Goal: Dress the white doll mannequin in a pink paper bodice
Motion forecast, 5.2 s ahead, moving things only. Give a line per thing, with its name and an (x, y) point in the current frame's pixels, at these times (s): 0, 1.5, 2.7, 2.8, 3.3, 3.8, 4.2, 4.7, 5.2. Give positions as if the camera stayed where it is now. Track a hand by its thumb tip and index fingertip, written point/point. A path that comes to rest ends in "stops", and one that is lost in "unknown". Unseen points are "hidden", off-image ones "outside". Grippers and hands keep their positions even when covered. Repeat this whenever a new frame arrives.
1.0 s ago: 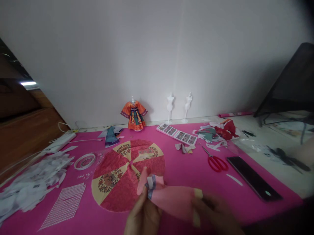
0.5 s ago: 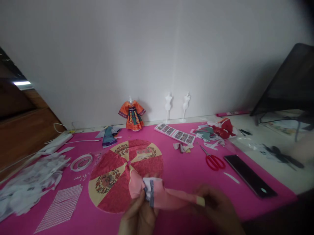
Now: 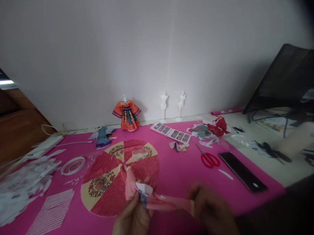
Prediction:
pink paper doll bodice: (157, 199) (164, 199) (165, 184) (165, 184) (153, 185) (152, 185) (157, 187) (158, 183) (154, 181)
left hand: (142, 192)/(139, 176) (155, 190)/(157, 184) (155, 178)/(153, 190) (153, 179)/(153, 191) (155, 182)/(153, 193) (165, 187)/(161, 187) (166, 192)/(163, 188) (160, 189)/(157, 184) (145, 178)/(146, 195)
right hand: (194, 206)/(197, 220) (177, 185)/(176, 192) (184, 180)/(185, 196) (188, 180)/(186, 195) (179, 187)/(173, 189) (163, 201)/(161, 210) (164, 195)/(165, 206) (162, 195)/(164, 204) (170, 190)/(174, 200)

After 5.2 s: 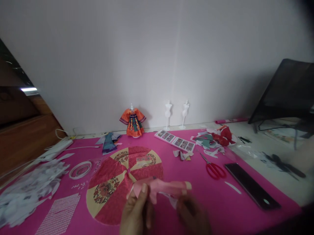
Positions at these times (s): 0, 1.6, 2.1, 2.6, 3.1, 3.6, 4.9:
pink paper doll bodice: (159, 189) (165, 205) (151, 205) (186, 205) (174, 214) (174, 220) (165, 202)
right hand: (175, 199)/(179, 210) (186, 204)/(186, 208) (194, 208)/(184, 209) (180, 195)/(181, 200) (174, 208)/(170, 189) (181, 200)/(185, 210) (181, 189)/(173, 183)

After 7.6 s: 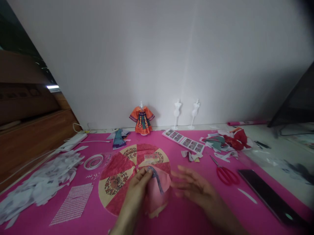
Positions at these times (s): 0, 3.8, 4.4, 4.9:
pink paper doll bodice: (158, 189) (173, 145) (171, 149) (167, 156)
right hand: (182, 188)/(179, 170) (176, 138)/(177, 138) (174, 144)/(167, 133) (185, 170)/(175, 148)

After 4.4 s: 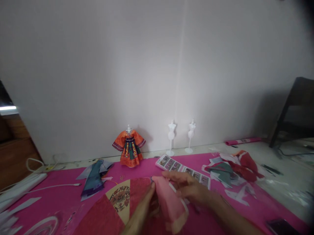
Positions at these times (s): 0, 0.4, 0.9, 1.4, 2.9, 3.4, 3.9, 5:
pink paper doll bodice: (170, 202) (166, 232) outside outside outside outside outside outside
left hand: (155, 182)/(166, 187) (157, 209)/(156, 206) outside outside outside unknown
right hand: (176, 198)/(163, 175) outside/(179, 209) outside outside outside outside outside outside

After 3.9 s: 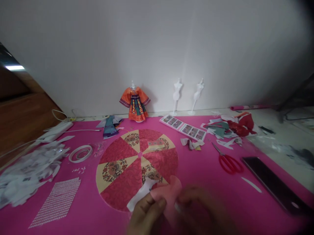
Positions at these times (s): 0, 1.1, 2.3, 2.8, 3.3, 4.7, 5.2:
pink paper doll bodice: (163, 195) (164, 196) hidden hidden (163, 195) (159, 189) (175, 180)
white tape backing strip: hidden hidden hidden hidden (177, 195) (210, 192) (203, 210)
left hand: (166, 201)/(170, 191) (175, 207)/(170, 196) unknown

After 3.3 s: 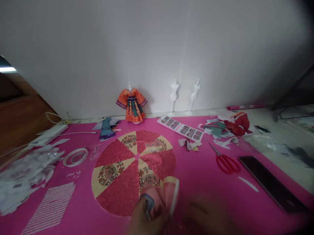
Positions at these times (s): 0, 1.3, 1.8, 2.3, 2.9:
pink paper doll bodice: (160, 198) (156, 192) (171, 182) stops
white tape backing strip: (175, 197) (208, 193) (200, 212) (180, 209) (184, 217)
left hand: (166, 212)/(159, 211) (153, 201)/(150, 189) (177, 195)/(178, 198) (174, 215)/(171, 224) unknown
right hand: (189, 214)/(187, 224) (226, 193)/(230, 200) (222, 214)/(223, 218) (206, 221)/(200, 222) (188, 207)/(189, 216)

